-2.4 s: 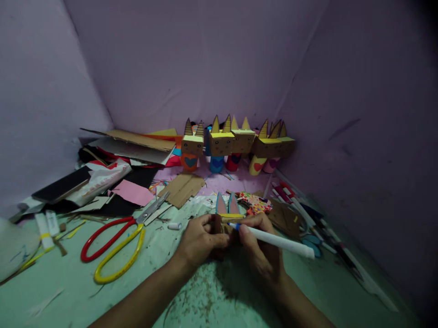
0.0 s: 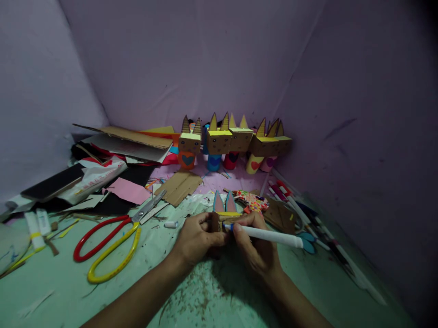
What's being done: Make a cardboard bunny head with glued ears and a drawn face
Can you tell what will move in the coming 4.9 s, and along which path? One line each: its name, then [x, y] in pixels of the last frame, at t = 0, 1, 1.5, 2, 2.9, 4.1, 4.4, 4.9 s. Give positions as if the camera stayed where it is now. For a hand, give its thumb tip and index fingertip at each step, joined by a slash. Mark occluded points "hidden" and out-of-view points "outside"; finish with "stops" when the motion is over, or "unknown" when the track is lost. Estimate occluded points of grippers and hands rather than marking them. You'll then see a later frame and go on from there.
white marker with blue tip: [264, 235] [282, 238] [279, 235] [276, 234] [275, 233] [264, 234] stops
right hand: [235, 224]/[236, 230] [249, 220]/[250, 226] [250, 221]/[251, 230] [247, 220]/[248, 228] [247, 219]/[249, 228] [236, 221]/[236, 227] [237, 221]/[238, 228] [234, 224]/[235, 229]

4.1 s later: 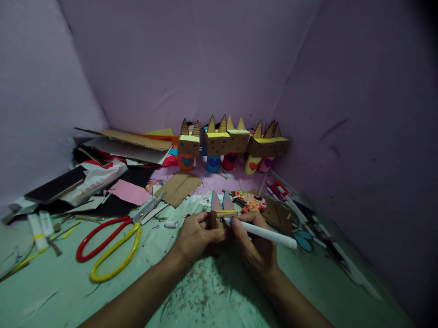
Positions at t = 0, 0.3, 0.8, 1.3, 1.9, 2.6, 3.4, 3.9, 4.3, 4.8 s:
white marker with blue tip: [261, 232] [261, 233] [260, 234] [262, 233] [259, 233] [259, 234] [261, 232] [260, 233] [260, 232] [271, 229]

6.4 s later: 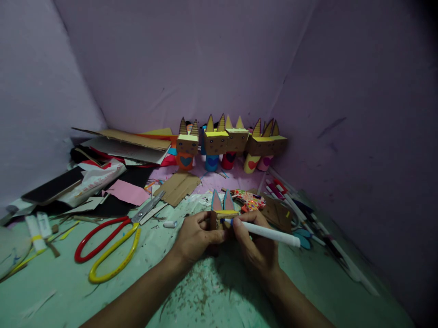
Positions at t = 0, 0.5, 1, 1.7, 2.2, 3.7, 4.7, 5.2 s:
white marker with blue tip: [262, 231] [265, 232] [262, 233] [260, 232] [270, 232] [268, 227] stops
right hand: [235, 220]/[236, 227] [236, 219]/[237, 226] [235, 220]/[235, 227] [233, 221]/[233, 228] [241, 218]/[242, 224] [243, 216]/[244, 223] stops

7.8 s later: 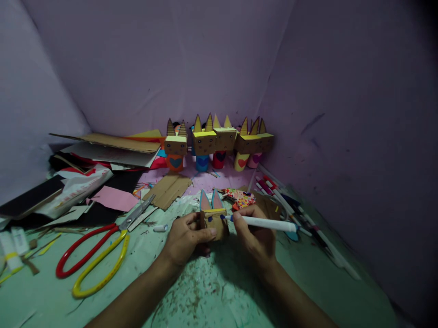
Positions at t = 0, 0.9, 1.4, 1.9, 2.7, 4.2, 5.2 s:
white marker with blue tip: [261, 223] [259, 222] [256, 228] [248, 228] [249, 229] [255, 227] [271, 216]
right hand: [235, 213]/[237, 221] [234, 213]/[236, 220] [229, 218]/[230, 223] [224, 218]/[225, 224] [224, 219]/[224, 226] [228, 216]/[229, 220] [249, 205]/[237, 204]

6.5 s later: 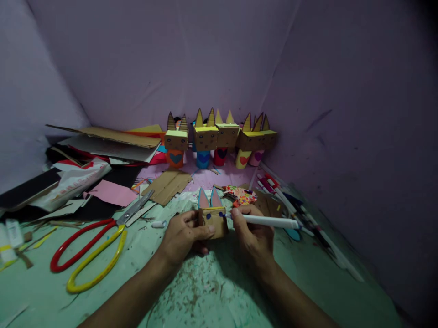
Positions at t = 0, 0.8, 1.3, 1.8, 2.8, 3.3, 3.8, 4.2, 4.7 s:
white marker with blue tip: [263, 220] [262, 220] [261, 220] [259, 221] [260, 220] [263, 219] [264, 220] [270, 222] [241, 220]
right hand: [233, 210]/[232, 220] [234, 208]/[232, 218] [232, 209]/[230, 218] [230, 211]/[227, 218] [232, 210]/[230, 220] [234, 209]/[233, 220] [235, 209]/[233, 218] [239, 207]/[236, 218] [219, 225]/[222, 202]

